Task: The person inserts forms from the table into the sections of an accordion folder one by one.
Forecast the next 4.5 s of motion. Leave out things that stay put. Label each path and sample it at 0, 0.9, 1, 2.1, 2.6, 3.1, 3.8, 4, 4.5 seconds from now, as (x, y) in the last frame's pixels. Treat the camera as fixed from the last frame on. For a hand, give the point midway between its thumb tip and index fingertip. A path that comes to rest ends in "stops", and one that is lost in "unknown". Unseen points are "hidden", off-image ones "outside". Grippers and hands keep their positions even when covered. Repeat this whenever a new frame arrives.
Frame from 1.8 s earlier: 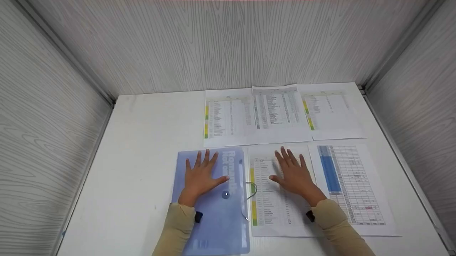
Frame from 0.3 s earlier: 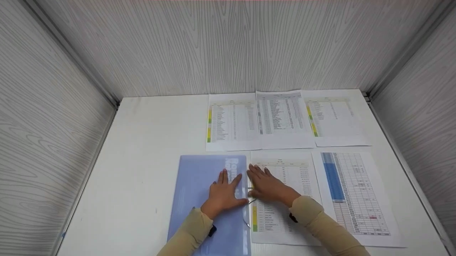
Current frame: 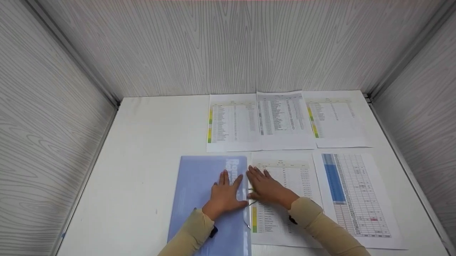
left hand: (242, 185) (238, 182) (238, 183) (242, 180) (243, 179) (241, 179) (242, 180) (243, 179) (233, 183)

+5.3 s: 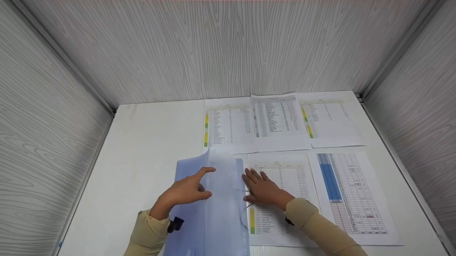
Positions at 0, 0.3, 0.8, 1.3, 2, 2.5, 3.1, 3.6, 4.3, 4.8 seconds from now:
left hand: (211, 178) (204, 176) (195, 175) (186, 175) (183, 175) (186, 176) stops

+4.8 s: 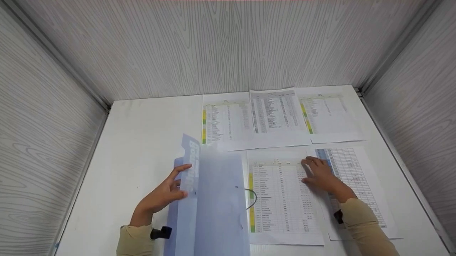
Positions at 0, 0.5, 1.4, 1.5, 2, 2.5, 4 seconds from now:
printed form with yellow-green stripe: (281, 195) (280, 195) (279, 195) (280, 195) (280, 194) (280, 195) (291, 188)
right hand: (299, 166) (297, 167) (296, 166) (296, 166) (297, 165) (298, 166) (309, 160)

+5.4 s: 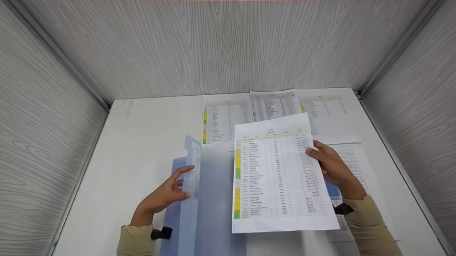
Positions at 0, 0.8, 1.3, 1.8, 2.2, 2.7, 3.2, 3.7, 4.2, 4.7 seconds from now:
translucent blue accordion folder: (203, 206) (200, 206) (198, 206) (199, 206) (196, 206) stops
printed form with yellow-green stripe: (279, 173) (249, 185) (242, 191) (243, 195) (236, 195) (226, 196) (217, 197) (215, 198) (216, 199) (220, 199)
right hand: (300, 143) (268, 149) (261, 155) (263, 158) (256, 158) (247, 159) (238, 162) (237, 165) (246, 168) (247, 164)

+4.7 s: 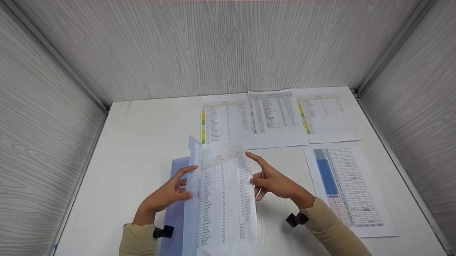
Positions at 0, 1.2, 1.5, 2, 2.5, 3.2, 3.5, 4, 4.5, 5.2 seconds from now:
printed form with yellow-green stripe: (219, 199) (213, 201) (210, 200) (208, 200) (209, 200) (211, 200) stops
right hand: (245, 164) (240, 168) (235, 168) (226, 172) (224, 172) (230, 172) (233, 169) (227, 170) (227, 170) (218, 175)

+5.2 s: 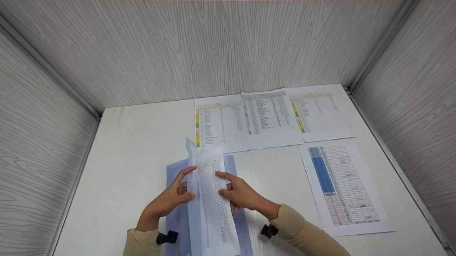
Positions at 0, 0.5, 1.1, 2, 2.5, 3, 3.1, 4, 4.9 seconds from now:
right hand: (214, 178) (216, 178) (217, 175) (209, 182) (211, 181) (239, 172) (249, 168) (310, 153) (357, 166)

